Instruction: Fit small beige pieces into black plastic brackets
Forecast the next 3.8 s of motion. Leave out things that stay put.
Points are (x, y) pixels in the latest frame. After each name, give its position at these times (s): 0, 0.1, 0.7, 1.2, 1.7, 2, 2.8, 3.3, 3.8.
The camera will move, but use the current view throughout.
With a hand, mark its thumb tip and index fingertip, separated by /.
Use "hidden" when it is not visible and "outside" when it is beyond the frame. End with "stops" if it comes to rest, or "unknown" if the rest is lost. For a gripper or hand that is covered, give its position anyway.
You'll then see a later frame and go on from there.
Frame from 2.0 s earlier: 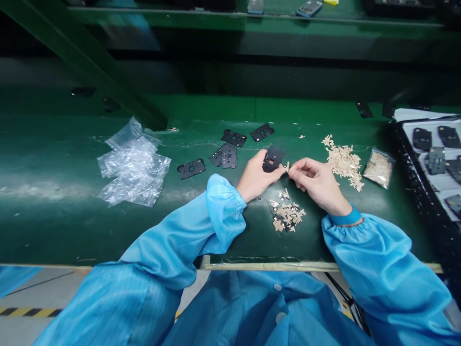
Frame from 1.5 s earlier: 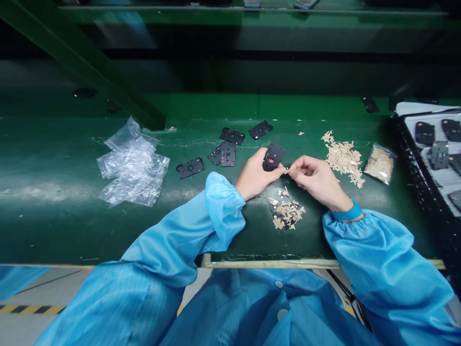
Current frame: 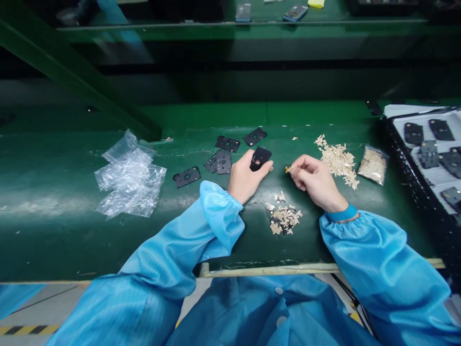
black plastic bracket: (260, 159) (265, 160) (268, 163) (267, 162) (269, 165) (259, 159) (270, 178) (268, 177) (269, 162)
small beige-backed piece: (287, 169) (287, 170) (281, 171) (278, 172) (279, 173) (272, 162) (285, 185) (284, 184) (284, 172)
left hand: (270, 163)/(264, 162) (273, 168)/(267, 163) (277, 172)/(272, 166) (279, 172)/(273, 166) (277, 174)/(272, 167) (273, 165)/(265, 162) (281, 184)/(278, 172) (282, 186)/(274, 171) (272, 158)/(273, 160)
right hand: (293, 173)/(294, 171) (290, 174)/(292, 173) (285, 172)/(287, 172) (283, 175)/(278, 175) (284, 176)/(279, 178) (311, 158)/(309, 163) (284, 177)/(287, 187) (285, 185)/(287, 187) (286, 176)/(288, 174)

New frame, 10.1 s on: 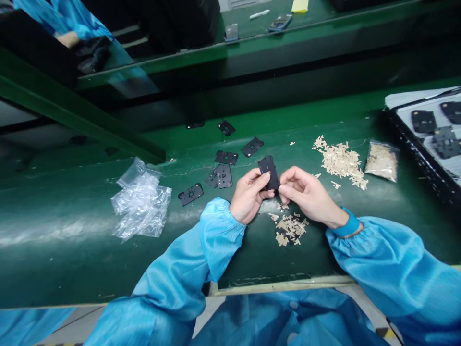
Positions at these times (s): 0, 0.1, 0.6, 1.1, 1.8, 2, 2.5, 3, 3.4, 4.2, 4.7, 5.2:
black plastic bracket: (269, 174) (269, 175) (264, 172) (268, 177) (268, 176) (267, 176) (269, 178) (268, 177) (268, 176) (266, 176) (268, 175) (280, 165)
left hand: (273, 175)/(270, 175) (273, 174)/(270, 175) (268, 172)/(259, 172) (274, 176)/(262, 179) (275, 176)/(263, 178) (275, 175)/(263, 176) (275, 177)/(265, 178) stops
right hand: (279, 187)/(282, 186) (277, 188)/(281, 186) (283, 180)/(284, 175) (288, 176)/(286, 177) (297, 172)/(294, 178) (296, 172)/(292, 173) (293, 174)/(291, 178) (292, 178)/(288, 181) (290, 179)/(285, 178) (291, 179)/(282, 168) (288, 172)/(286, 172) (292, 167)/(292, 175)

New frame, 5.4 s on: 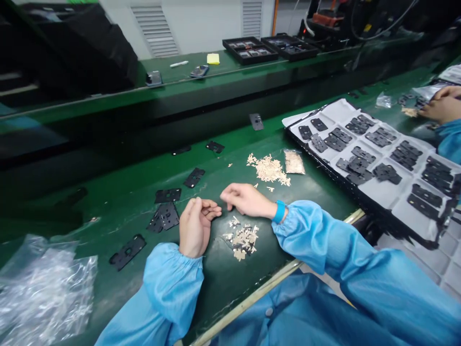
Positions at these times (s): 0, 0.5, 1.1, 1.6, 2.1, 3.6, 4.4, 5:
black plastic bracket: (181, 150) (181, 150) (186, 147) (204, 198) (204, 205) (219, 210) (206, 198) (208, 200)
small beige-backed piece: hidden hidden hidden (234, 221) (232, 216) (230, 196) (224, 198) (225, 198)
left hand: (204, 196)/(208, 206) (192, 154)/(196, 161) (183, 151)/(185, 145) (213, 199)/(210, 188) (209, 195)/(209, 193) (232, 215)/(230, 207) (222, 198)/(215, 191) (223, 199)/(215, 190)
right hand: (220, 192)/(222, 197) (222, 199)/(223, 204) (223, 199)/(226, 204) (237, 219)/(234, 217) (228, 215)/(235, 209) (229, 195)/(233, 189) (226, 199)/(229, 199) (222, 199)/(228, 199)

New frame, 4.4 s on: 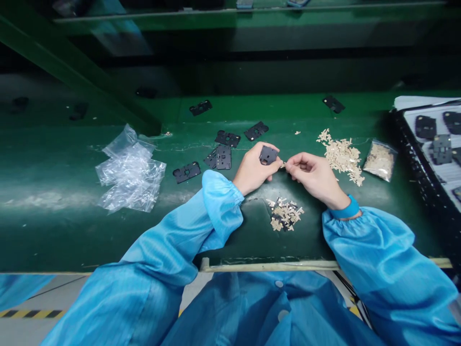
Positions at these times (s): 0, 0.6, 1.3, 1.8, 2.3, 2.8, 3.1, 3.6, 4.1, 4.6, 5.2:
black plastic bracket: (268, 156) (269, 158) (268, 156) (267, 159) (268, 160) (261, 153) (255, 149) (263, 155) (266, 162) (268, 164) (264, 159)
small beige-backed piece: (283, 164) (284, 164) (288, 159) (284, 162) (284, 165) (275, 154) (271, 146) (278, 154) (282, 163) (288, 171) (286, 165)
left hand: (281, 162)/(277, 152) (281, 165)/(277, 152) (281, 164)/(276, 151) (280, 164)/(277, 153) (280, 166)/(278, 154) (275, 158)/(270, 146) (272, 152)/(262, 141) (279, 160)/(273, 142) (280, 166)/(274, 152) (285, 173)/(278, 154) (268, 150)/(270, 145)
right hand: (285, 166)/(286, 167) (283, 164)/(286, 168) (288, 163)/(291, 165) (289, 164)/(291, 163) (291, 164)/(289, 167) (301, 156)/(295, 158) (283, 160)/(276, 160) (297, 148)/(294, 157) (307, 146)/(305, 141) (287, 166)/(290, 180) (288, 166)/(292, 168)

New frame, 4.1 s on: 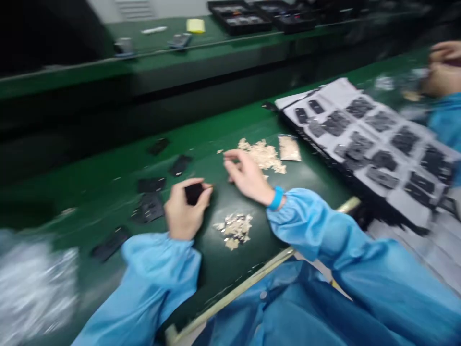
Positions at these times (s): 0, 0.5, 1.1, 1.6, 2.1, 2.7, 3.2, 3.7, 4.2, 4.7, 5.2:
black plastic bracket: (194, 193) (197, 194) (194, 190) (204, 189) (203, 188) (203, 187) (203, 187) (202, 186) (201, 187) stops
left hand: (211, 189)/(200, 180) (216, 194)/(203, 180) (193, 180)/(196, 174) (205, 184)/(204, 187) (203, 185)/(203, 186) (202, 183)/(203, 185) (202, 183)/(203, 184) (202, 183)/(203, 183) (203, 183)/(203, 185) (199, 184)/(202, 184) (197, 184)/(200, 186)
right hand: (226, 163)/(224, 158) (210, 190)/(222, 199) (216, 187)/(222, 187) (223, 194)/(225, 193) (223, 196)/(225, 195) (220, 195)/(222, 194) (221, 194)/(221, 195) (218, 193)/(221, 193) (218, 192)/(222, 192) (217, 196)/(221, 195) (213, 196)/(220, 194)

